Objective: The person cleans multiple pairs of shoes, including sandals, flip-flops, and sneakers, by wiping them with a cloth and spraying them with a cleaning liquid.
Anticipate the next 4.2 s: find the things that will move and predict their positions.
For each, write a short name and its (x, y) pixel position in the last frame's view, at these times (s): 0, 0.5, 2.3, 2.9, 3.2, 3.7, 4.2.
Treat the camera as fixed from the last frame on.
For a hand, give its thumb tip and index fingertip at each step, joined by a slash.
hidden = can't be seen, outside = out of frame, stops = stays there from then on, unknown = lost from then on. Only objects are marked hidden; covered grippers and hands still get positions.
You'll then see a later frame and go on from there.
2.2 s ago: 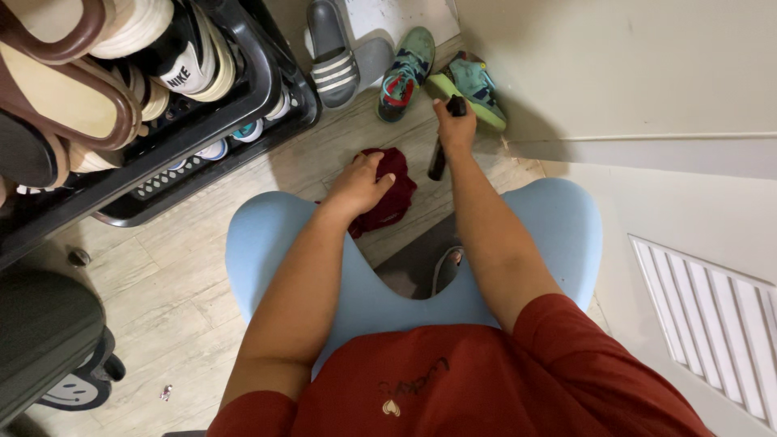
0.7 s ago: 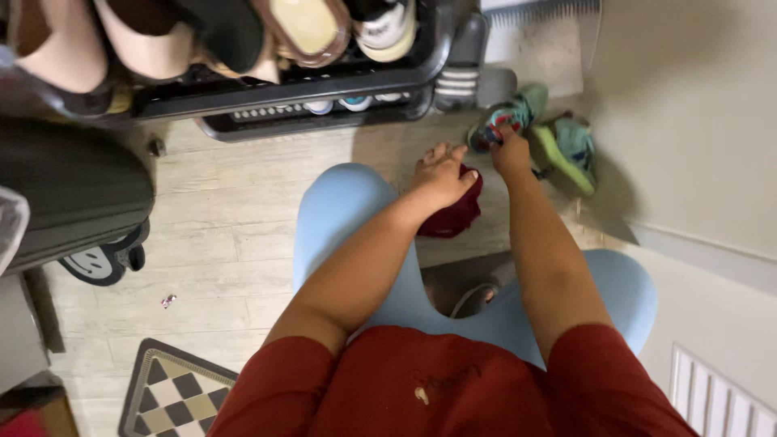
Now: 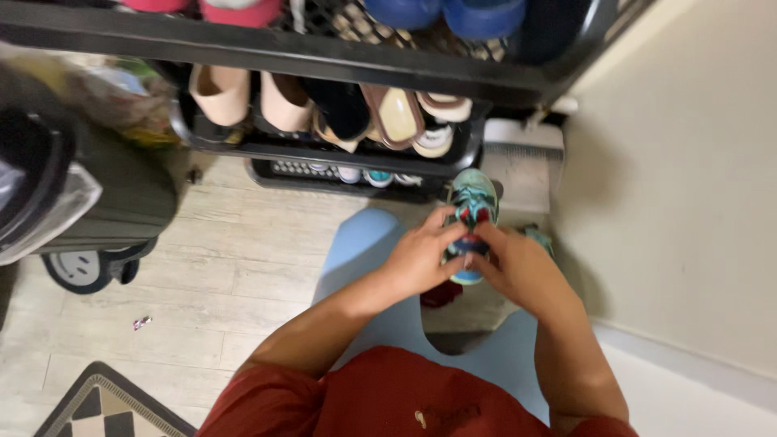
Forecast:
teal and green sneaker: (471, 221) (472, 190) hidden hidden hidden hidden hidden
teal and green sneaker: (538, 240) (538, 240) (538, 240) (538, 240) (549, 258) (558, 222) (499, 238)
left hand: (467, 259)/(466, 229) (478, 265)/(479, 239) (484, 36)/outside (517, 248)/(530, 225) (480, 263)/(482, 238) (488, 248)/(481, 223) (493, 254)/(492, 208)
right hand: (473, 259)/(480, 239) (484, 267)/(489, 242) (604, 50)/(607, 58) (599, 278)/(616, 265) (548, 299)/(569, 284) (576, 269)/(588, 250) (525, 256)/(533, 233)

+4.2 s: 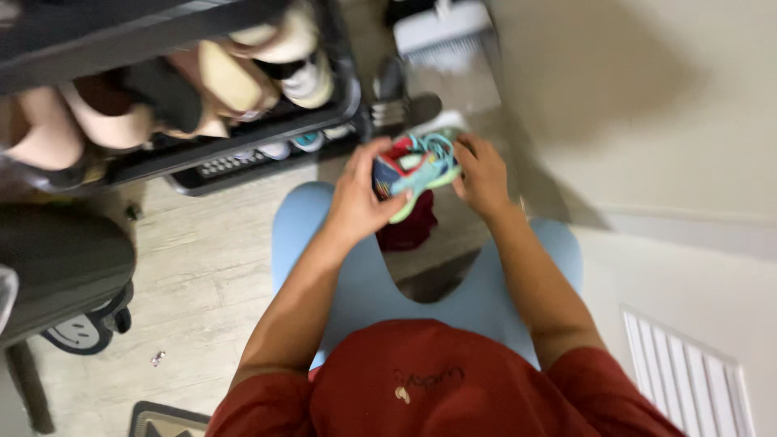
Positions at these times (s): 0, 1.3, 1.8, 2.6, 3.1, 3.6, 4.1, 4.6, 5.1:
gray slide with white stripes: (388, 97) (388, 97) (388, 97) (388, 97) (402, 129) (384, 133) (379, 139) (401, 134) (396, 131)
gray slide with white stripes: (420, 109) (420, 109) (420, 109) (420, 109) (420, 109) (420, 109) (415, 143) (420, 126) (413, 116)

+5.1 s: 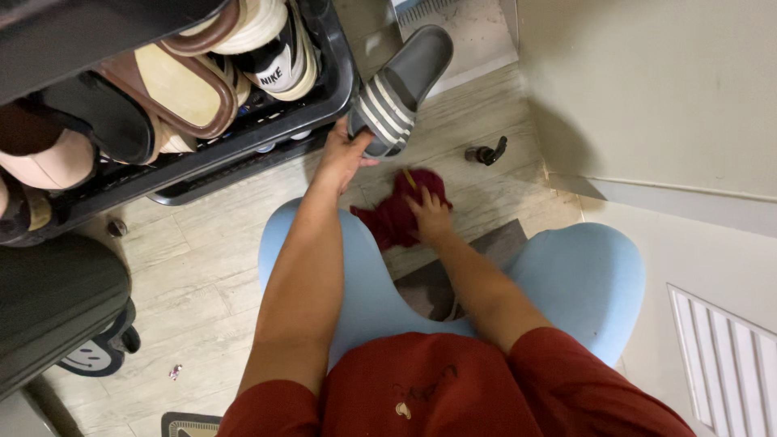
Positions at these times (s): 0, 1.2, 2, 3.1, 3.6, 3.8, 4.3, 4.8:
gray slide with white stripes: (380, 131) (374, 163) outside outside outside outside outside outside
gray slide with white stripes: (402, 87) (387, 139) outside hidden outside stops
maroon cloth: (407, 209) (441, 114) outside hidden outside outside (320, 339) (198, 389)
left hand: (373, 132)/(364, 111) (360, 172)/(341, 149) outside unknown
right hand: (412, 222)/(405, 187) (458, 110)/(457, 102) outside unknown

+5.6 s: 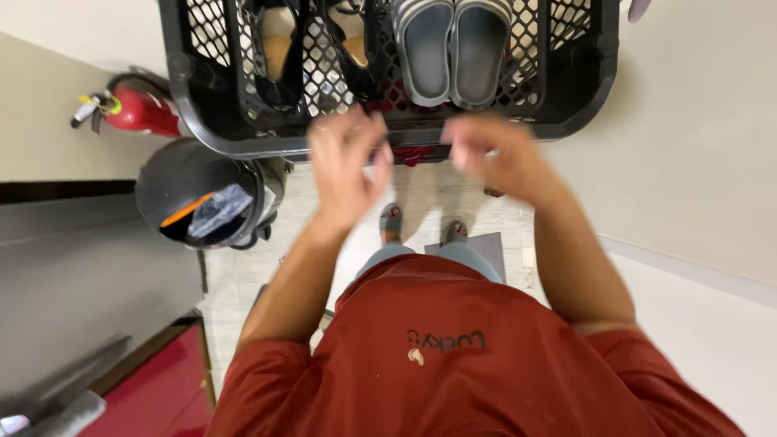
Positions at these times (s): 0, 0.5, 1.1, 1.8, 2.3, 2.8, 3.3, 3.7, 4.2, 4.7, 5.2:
gray slide with white stripes: (424, 46) (414, 45) (631, 161) (598, 254) (498, 264) (484, 230) (543, 266) stops
gray slide with white stripes: (480, 49) (470, 28) (668, 156) (636, 230) (529, 255) (502, 226) hidden hidden hidden hidden (516, 207)
black high-heeled shoe: (354, 51) (349, 39) (355, 73) (401, 193) (428, 262) (425, 285) (470, 269) (486, 266) (488, 227) stops
black high-heeled shoe: (278, 55) (287, 38) (333, 57) (388, 195) (423, 285) (412, 317) (448, 295) (435, 288) (449, 282) (485, 268) (494, 229)
left hand: (387, 154)/(380, 124) (371, 109)/(358, 50) (342, 119)/(336, 87) unknown
right hand: (455, 160)/(445, 139) (418, 55)/(437, 16) (628, 160)/(662, 131) (588, 255)/(600, 235) (491, 272)/(507, 246) (479, 260)/(487, 237) (461, 335)/(465, 310) (489, 304)/(489, 284) (462, 328)/(462, 289) (470, 304)/(474, 292) (508, 273)/(503, 261)

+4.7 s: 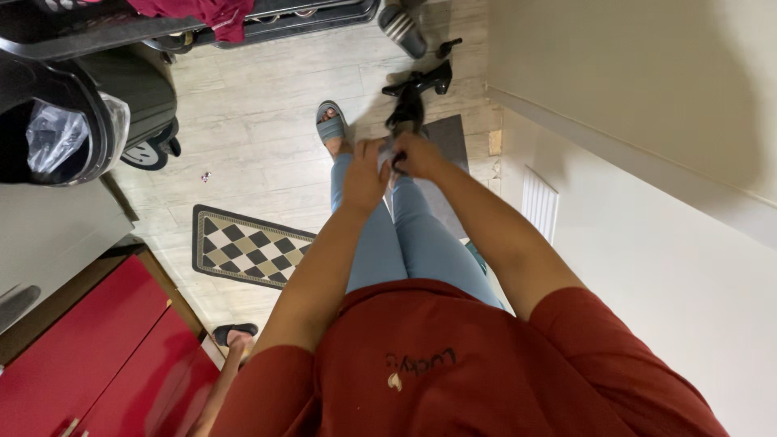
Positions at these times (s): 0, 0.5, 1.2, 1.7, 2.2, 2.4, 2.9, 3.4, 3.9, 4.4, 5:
teal and green sneaker: outside outside outside outside outside outside outside outside (403, 123) (428, 47) hidden
teal and green sneaker: hidden hidden hidden hidden outside outside outside outside (438, 139) (447, 73) (457, 83)
maroon cloth: (200, 13) (200, 13) (200, 13) (200, 13) outside outside outside outside (373, 168) (360, 142) (334, 149)
black high-heeled shoe: (406, 119) (410, 66) (471, 98) stops
left hand: (387, 163)/(381, 144) (352, 197)/(345, 179) (314, 89)/(281, 59) (271, 17)/(261, 3) outside (184, 3)/(184, 3) (250, 28)/(236, 13) (283, 60)/(274, 62) (356, 160)/(356, 167) (354, 166)/(353, 176) (345, 156)/(345, 167)
right hand: (396, 165)/(398, 151) (434, 119)/(427, 106) (387, 89)/(389, 49) outside outside outside outside (342, 41)/(347, 15) (406, 147)/(415, 133) (430, 100)/(440, 78) (320, 1)/outside

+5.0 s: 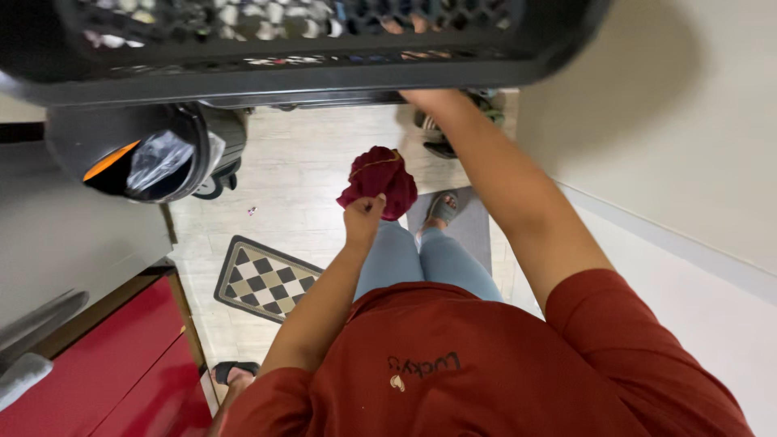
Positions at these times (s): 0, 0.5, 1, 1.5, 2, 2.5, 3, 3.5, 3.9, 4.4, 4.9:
maroon cloth: (380, 182) (368, 168) (375, 174) (401, 205) (385, 204) (380, 201) (354, 196) (365, 184) (428, 203) (405, 196) (400, 178)
pair of navy blue sneakers: hidden outside (440, 189) (480, 180) (479, 121) stops
pair of white and pink Fila sneakers: hidden hidden hidden hidden hidden hidden (298, 17) (409, 160) (490, 214) (506, 130) (533, 130)
left hand: (382, 196)/(380, 207) (381, 184)/(378, 195) (385, 192)/(384, 199) (391, 216)/(389, 222) (386, 219)/(385, 225) (385, 214)/(386, 221) (365, 211)/(364, 220) (396, 204)/(387, 209) (422, 211)/(419, 220) (407, 215)/(404, 223) (404, 186)/(401, 193)
right hand: (390, 62)/(383, 25) (387, 32)/outside (455, 232)/(455, 204) (469, 186)/(481, 182) (466, 155)/(471, 147) (351, 100)/(348, 74) (319, 54)/(323, 35) (437, 211)/(434, 189) (484, 224)/(484, 209) (497, 173)/(508, 155) (425, 88)/(430, 76)

